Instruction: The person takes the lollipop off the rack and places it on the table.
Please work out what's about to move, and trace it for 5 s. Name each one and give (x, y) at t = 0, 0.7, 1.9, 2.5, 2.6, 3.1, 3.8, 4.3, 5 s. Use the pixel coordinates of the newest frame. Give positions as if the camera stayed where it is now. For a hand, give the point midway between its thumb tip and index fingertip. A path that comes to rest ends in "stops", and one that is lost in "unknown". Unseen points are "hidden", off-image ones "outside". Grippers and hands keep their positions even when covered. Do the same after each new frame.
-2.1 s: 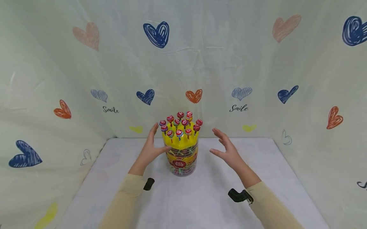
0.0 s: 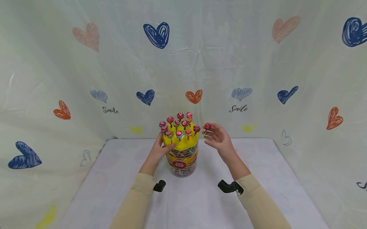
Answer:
red lollipop: (207, 127) (208, 147) (205, 162) stops
right hand: (205, 133) (207, 151) (203, 166) (203, 166) (203, 166) (205, 163) (203, 143) (198, 138) (194, 138)

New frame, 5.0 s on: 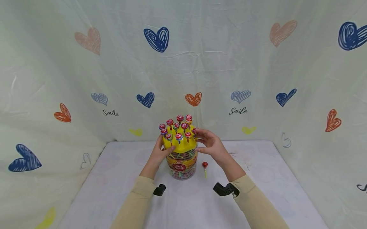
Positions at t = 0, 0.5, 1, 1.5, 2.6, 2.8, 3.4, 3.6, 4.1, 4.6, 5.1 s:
dark brown lollipop: (196, 131) (200, 129) (207, 136) (210, 146) (211, 162) stops
right hand: (194, 140) (197, 138) (205, 143) (208, 151) (208, 167) (207, 168) (207, 168) (207, 168) (207, 168) (207, 161) (201, 145)

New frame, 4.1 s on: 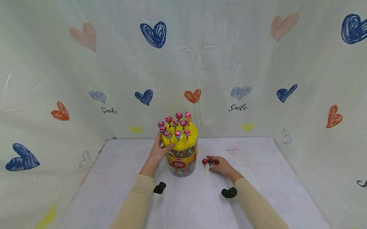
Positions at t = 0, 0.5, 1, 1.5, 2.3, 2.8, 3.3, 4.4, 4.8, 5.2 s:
orange lollipop: (187, 133) (187, 133) (187, 133) (187, 133) (186, 133) (198, 129) (211, 138) (216, 156) (218, 161) (217, 162)
right hand: (206, 165) (207, 158) (200, 143) (191, 141) (186, 141) (197, 138) (210, 145) (215, 160) (216, 166) (214, 166)

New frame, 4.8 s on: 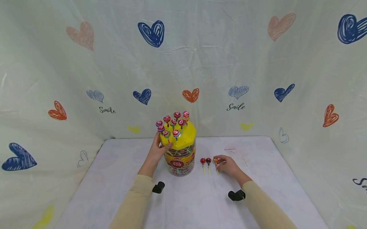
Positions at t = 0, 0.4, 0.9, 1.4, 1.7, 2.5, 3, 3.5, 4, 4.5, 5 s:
right hand: (214, 165) (212, 165) (211, 164) (214, 162) (213, 155) (195, 135) (185, 132) (181, 131) stops

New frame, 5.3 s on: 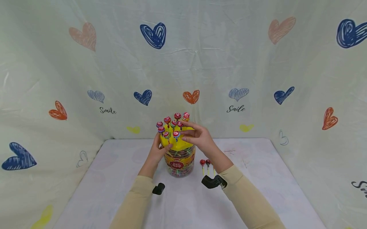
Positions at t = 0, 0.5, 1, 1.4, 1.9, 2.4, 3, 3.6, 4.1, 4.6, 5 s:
purple lollipop: (179, 124) (180, 123) (190, 121) (202, 129) (211, 137) (221, 144) (221, 156) (220, 162) stops
right hand: (179, 130) (180, 129) (189, 128) (200, 134) (210, 142) (220, 149) (221, 160) (219, 165) stops

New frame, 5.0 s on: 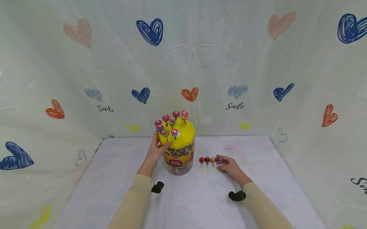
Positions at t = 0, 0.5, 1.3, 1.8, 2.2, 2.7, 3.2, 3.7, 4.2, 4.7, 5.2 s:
orange lollipop: (184, 117) (184, 117) (184, 117) (184, 117) (184, 118) (185, 117) (199, 124) (212, 138) (219, 149) (224, 155) (223, 159)
right hand: (216, 163) (216, 152) (195, 131) (185, 126) (183, 125) (184, 123) (198, 129) (211, 143) (218, 153) (223, 158) (222, 162)

